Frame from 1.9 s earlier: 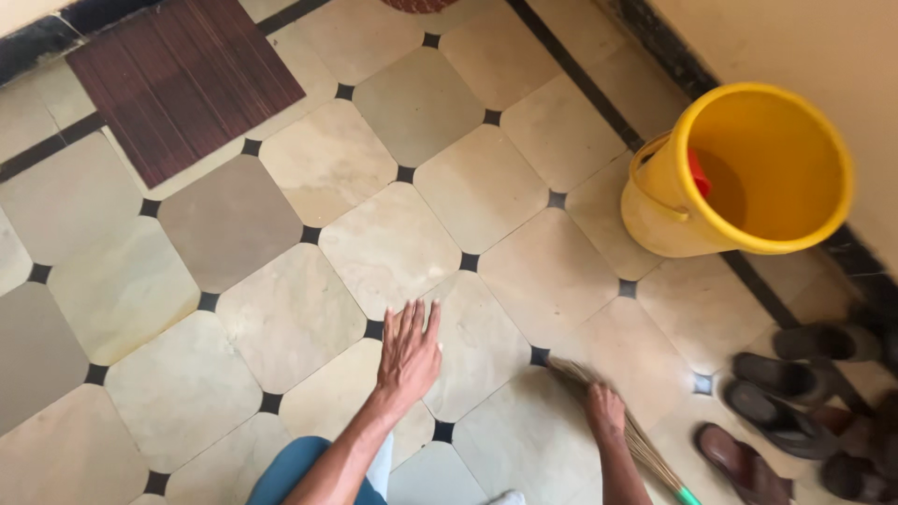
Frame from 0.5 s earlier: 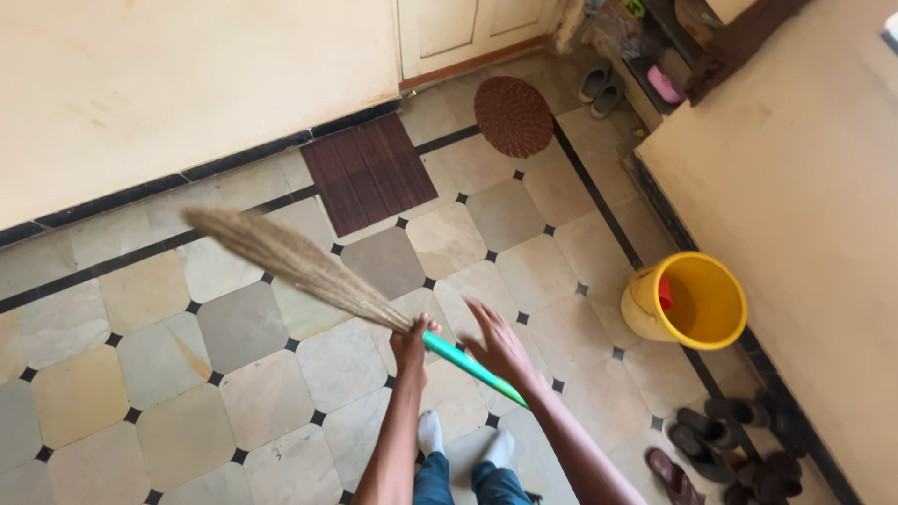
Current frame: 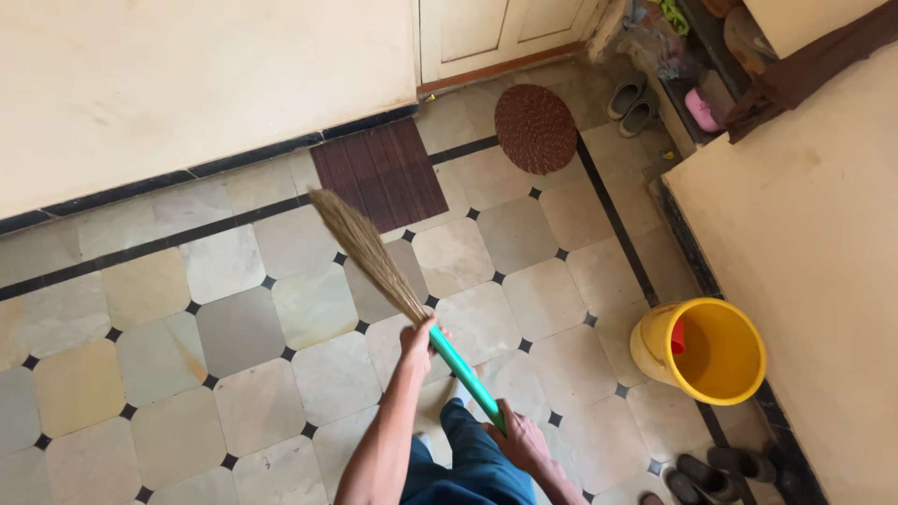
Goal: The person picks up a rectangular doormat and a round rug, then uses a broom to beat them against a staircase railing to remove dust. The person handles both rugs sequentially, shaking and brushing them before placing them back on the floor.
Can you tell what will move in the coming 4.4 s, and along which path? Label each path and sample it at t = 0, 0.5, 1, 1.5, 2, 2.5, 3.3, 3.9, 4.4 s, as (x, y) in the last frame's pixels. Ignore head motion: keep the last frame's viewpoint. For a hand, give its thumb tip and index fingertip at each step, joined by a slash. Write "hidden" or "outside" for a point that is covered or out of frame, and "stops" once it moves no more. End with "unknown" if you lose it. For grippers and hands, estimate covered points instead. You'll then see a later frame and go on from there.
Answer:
grass broom with green handle: (428, 323) (415, 248) (403, 217) (416, 213) (420, 207) (425, 190) (491, 195) (452, 51) outside
rectangular maroon doormat: (382, 175) (382, 175) (382, 175) (382, 175) (381, 173) (372, 160) (372, 123) (402, 77) (410, 95)
left hand: (435, 312)/(434, 320) (404, 230)/(377, 224) (347, 181)/(342, 190) (346, 230)/(333, 234) (347, 228)/(339, 239) (351, 170)/(347, 175) (365, 77)/(357, 85) (398, 40)/(416, 0) (403, 43)/(401, 20)
right hand: (484, 424)/(497, 407) (468, 327)/(480, 318) (439, 275)/(453, 277) (458, 258)/(467, 254) (461, 243)/(471, 242) (455, 249)/(465, 247) (484, 289)/(489, 300) (437, 81)/(430, 92) outside

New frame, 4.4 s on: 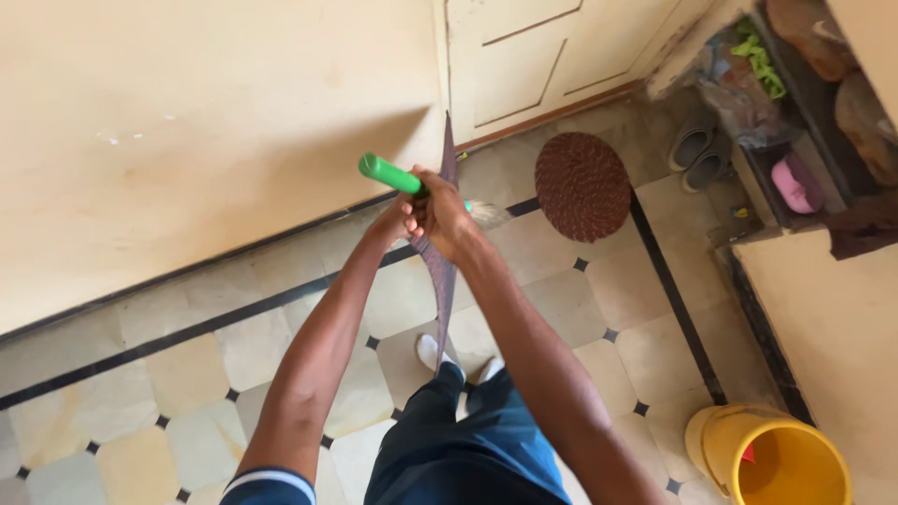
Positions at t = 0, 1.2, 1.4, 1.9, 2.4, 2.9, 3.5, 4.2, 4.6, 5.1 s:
grass broom with green handle: (456, 205) (433, 195) (448, 204) (499, 195) (550, 169) (571, 114) (553, 15) outside outside outside
rectangular maroon doormat: (442, 260) (428, 234) (443, 245) (481, 238) (525, 213) (542, 168) (531, 82) outside outside outside
cream panelled wooden door: (561, 56) outside outside (728, 67) (801, 95) (770, 144) stops
left hand: (433, 216)/(429, 180) (435, 201)/(447, 197) (451, 210)/(458, 196) (491, 202)/(505, 185) (547, 177)/(563, 165) (563, 123)/(579, 107) (552, 38)/(567, 29) outside outside outside
right hand: (420, 169)/(407, 190) outside outside (787, 159)/outside outside (668, 125)/(704, 75) outside outside outside outside

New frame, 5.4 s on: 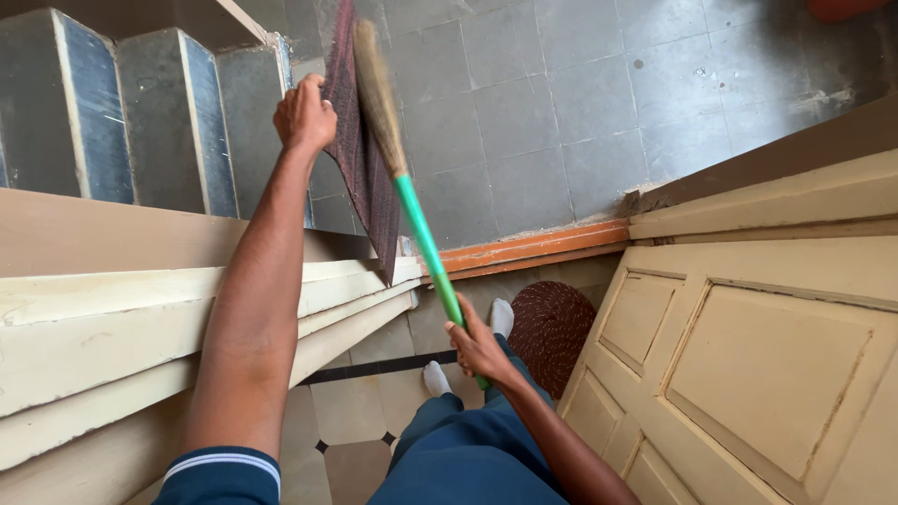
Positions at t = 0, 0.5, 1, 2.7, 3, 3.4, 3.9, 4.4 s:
grass broom with green handle: (401, 177) (401, 188) (430, 229) (491, 253) (457, 266) (466, 226) (458, 153) (504, 142)
rectangular maroon doormat: (359, 154) (361, 148) (369, 149) (345, 124) (338, 145) (340, 129) (380, 118) (383, 94)
left hand: (324, 108)/(318, 85) (340, 110)/(332, 90) (339, 98)/(332, 77) (297, 78)/(291, 75) (297, 109)/(287, 100) (307, 101)/(298, 72) (338, 94)/(335, 67) (344, 61)/(339, 38)
right hand: (453, 325)/(461, 293) (457, 333)/(463, 303) (480, 344)/(484, 317) (569, 354)/(579, 380) (534, 338)/(550, 361) (522, 309)/(537, 321) (510, 260)/(521, 243) (544, 267)/(552, 252)

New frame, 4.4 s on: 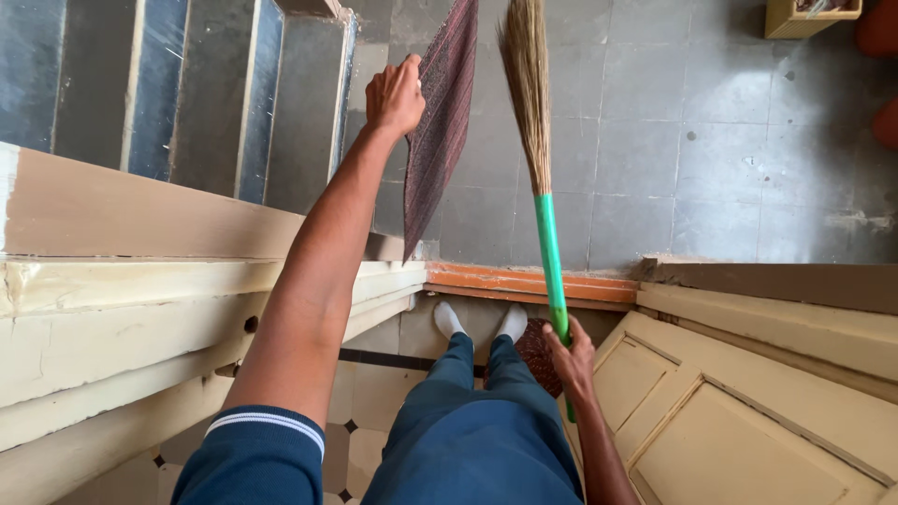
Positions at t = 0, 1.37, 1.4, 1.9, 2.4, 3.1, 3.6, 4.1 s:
grass broom with green handle: (543, 195) (481, 218) (479, 220) (484, 223) (476, 206) (487, 201) (490, 222) (491, 219)
rectangular maroon doormat: (441, 119) (419, 117) (416, 117) (419, 124) (420, 131) stops
left hand: (413, 79)/(414, 56) (398, 62)/(387, 47) (398, 64)/(387, 48) (400, 69)/(391, 53) (403, 82)/(393, 61) (395, 95)/(387, 80) (394, 88)/(384, 72) (395, 86)/(384, 70)
right hand: (548, 326)/(559, 311) (533, 335)/(533, 318) (532, 334)/(532, 317) (527, 326)/(534, 314) (523, 314)/(527, 301) (531, 316)/(533, 304) (534, 334)/(534, 324) (549, 339)/(546, 329)

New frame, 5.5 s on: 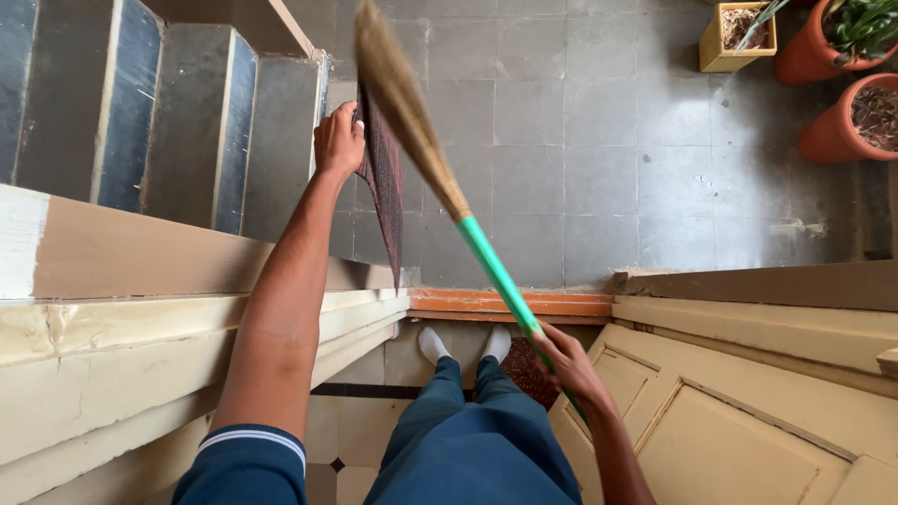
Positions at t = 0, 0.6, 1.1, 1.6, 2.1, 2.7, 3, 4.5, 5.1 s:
grass broom with green handle: (466, 220) (438, 189) (472, 173) (450, 234) (430, 194) (451, 214) (496, 276) (576, 312) (553, 274)
rectangular maroon doormat: (383, 168) (396, 171) (403, 178) (394, 175) (387, 176) (389, 181) (375, 169) (363, 189) (374, 208)
left hand: (360, 125)/(352, 106) (377, 125)/(369, 108) (383, 140)/(376, 122) (384, 124)/(380, 107) (375, 126)/(369, 110) (357, 125)/(346, 114) (342, 117)/(329, 102) (333, 175)/(346, 168) (321, 172)/(330, 170)
right hand: (536, 333)/(527, 324) (484, 257)/(480, 229) (481, 229)/(489, 227) (486, 260)/(485, 238) (486, 262)/(485, 235) (579, 320)/(566, 281) (582, 325)/(575, 302) (604, 333)/(605, 319) (601, 322)/(601, 302)

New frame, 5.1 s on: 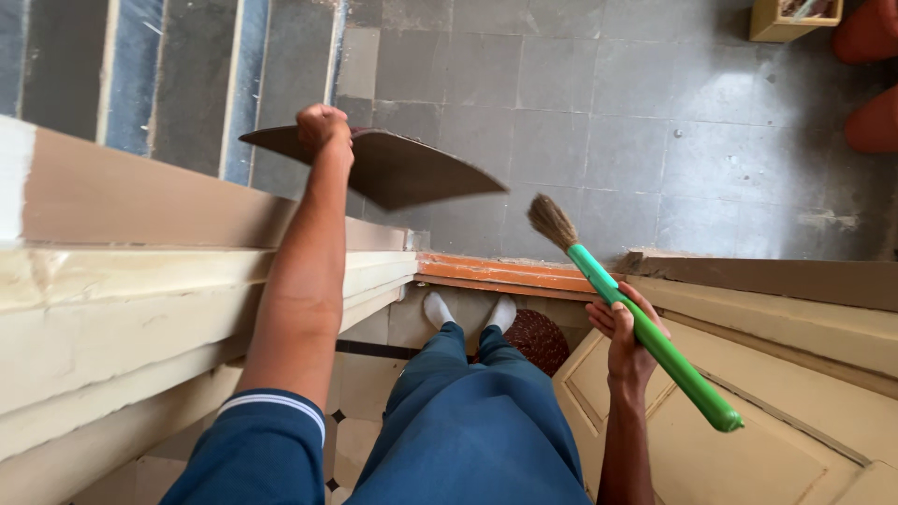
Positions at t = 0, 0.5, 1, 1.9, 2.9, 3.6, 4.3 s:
grass broom with green handle: (575, 250) (556, 263) (511, 203) (469, 156) (486, 140) (505, 163) (501, 133)
rectangular maroon doormat: (390, 166) (393, 204) (393, 175) (396, 126) (423, 129) (423, 114) (432, 129)
left hand: (335, 123)/(346, 121) (347, 178)/(354, 179) (365, 140)/(374, 142) (373, 53)/(369, 47) (387, 50)/(389, 52) (398, 45)/(397, 39) (407, 65)/(408, 60)
right hand: (621, 304)/(623, 283) (600, 304)/(601, 283) (592, 291)/(591, 259) (493, 259)/(494, 229) (528, 277)/(531, 246) (527, 252)/(529, 233) (527, 245)/(527, 225)

